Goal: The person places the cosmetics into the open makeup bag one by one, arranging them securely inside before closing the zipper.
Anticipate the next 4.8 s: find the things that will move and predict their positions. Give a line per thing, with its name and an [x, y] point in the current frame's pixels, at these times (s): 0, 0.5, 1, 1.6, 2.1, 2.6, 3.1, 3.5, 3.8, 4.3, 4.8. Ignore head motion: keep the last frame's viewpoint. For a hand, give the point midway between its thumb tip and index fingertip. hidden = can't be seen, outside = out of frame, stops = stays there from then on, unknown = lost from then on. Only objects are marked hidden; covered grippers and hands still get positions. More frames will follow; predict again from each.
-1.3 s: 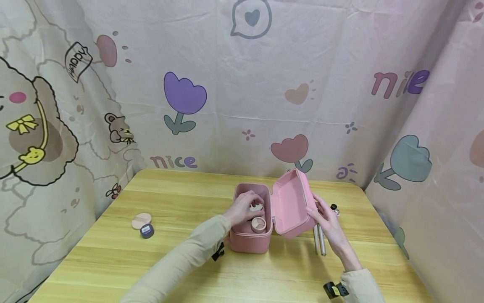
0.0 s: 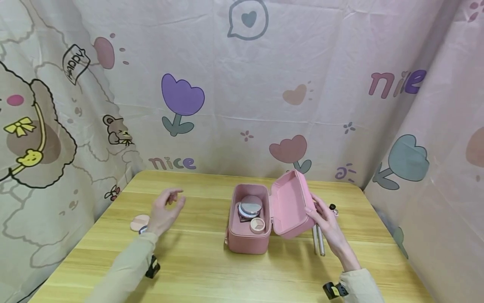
small purple jar: [143, 230] [143, 230] [146, 232] [145, 232] [153, 225] [167, 214] [184, 205] [202, 203] [216, 201] [236, 199] [249, 203]
left hand: [177, 197] [141, 210] [141, 231] [142, 234] [148, 228] [162, 217] [181, 207] [199, 203] [214, 202] [235, 203] [246, 206]

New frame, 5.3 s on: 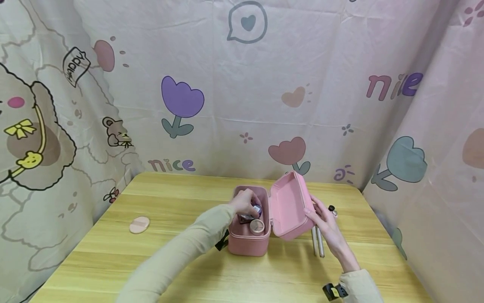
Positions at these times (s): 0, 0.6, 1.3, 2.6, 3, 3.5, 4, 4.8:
small purple jar: [257, 210] [259, 215] [259, 222] stops
left hand: [254, 214] [257, 220] [257, 218] [226, 186] [193, 183] [153, 199] [137, 223] [134, 227]

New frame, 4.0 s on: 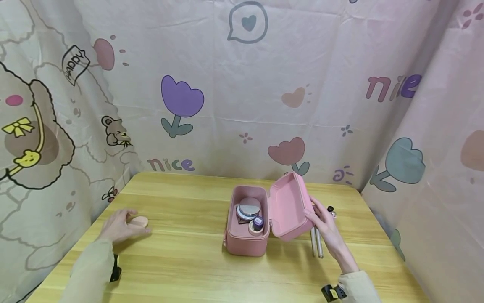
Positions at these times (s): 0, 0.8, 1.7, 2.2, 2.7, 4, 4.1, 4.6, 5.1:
round peach powder puff: [138, 223] [138, 223] [163, 209] [188, 201] [210, 198] [249, 197] [250, 198] [252, 204] [251, 204]
left hand: [135, 223] [132, 226] [158, 212] [183, 203] [206, 201] [245, 199] [246, 200] [248, 197] [244, 194]

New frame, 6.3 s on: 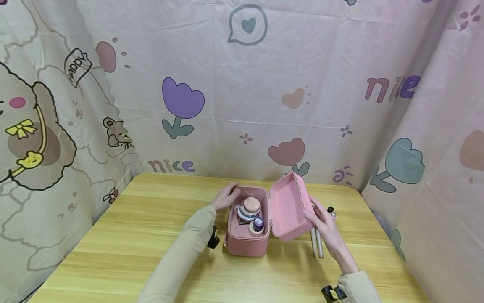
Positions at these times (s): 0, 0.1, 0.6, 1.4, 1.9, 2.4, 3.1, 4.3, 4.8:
pink makeup bag: [266, 219] [266, 219] [266, 219] [265, 218] [264, 217] [262, 215] [260, 213] stops
left hand: [234, 188] [233, 188] [232, 189] [227, 192] [224, 195] [221, 197] [219, 202] [217, 207] [217, 206]
right hand: [303, 205] [303, 205] [303, 205] [302, 200] [301, 195] [298, 190] [294, 180] [303, 189] [277, 220]

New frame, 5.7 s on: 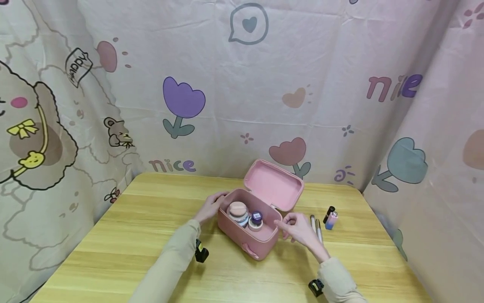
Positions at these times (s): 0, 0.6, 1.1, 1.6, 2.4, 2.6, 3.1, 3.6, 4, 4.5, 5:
pink makeup bag: [260, 213] [258, 211] [255, 209] [254, 207] [253, 206] stops
left hand: [221, 195] [220, 199] [218, 204] [218, 208] [218, 212] [218, 209] [220, 202] [220, 205] [220, 208] [221, 211] [222, 213]
right hand: [274, 227] [276, 223] [277, 218] [279, 212] [276, 211] [276, 215] [275, 217] [277, 215] [279, 213] stops

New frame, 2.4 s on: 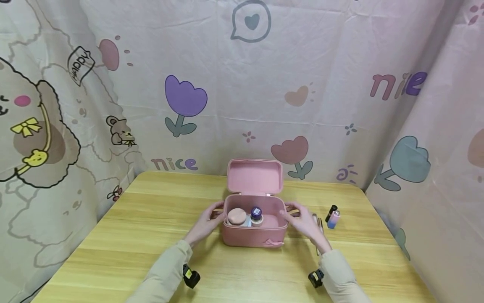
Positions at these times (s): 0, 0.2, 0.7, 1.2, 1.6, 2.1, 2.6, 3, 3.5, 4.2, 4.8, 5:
left hand: [219, 210] [220, 208] [221, 200] [222, 203] [222, 207] [223, 209] [224, 211] [225, 213] [207, 183] [208, 171] [205, 176] [204, 178]

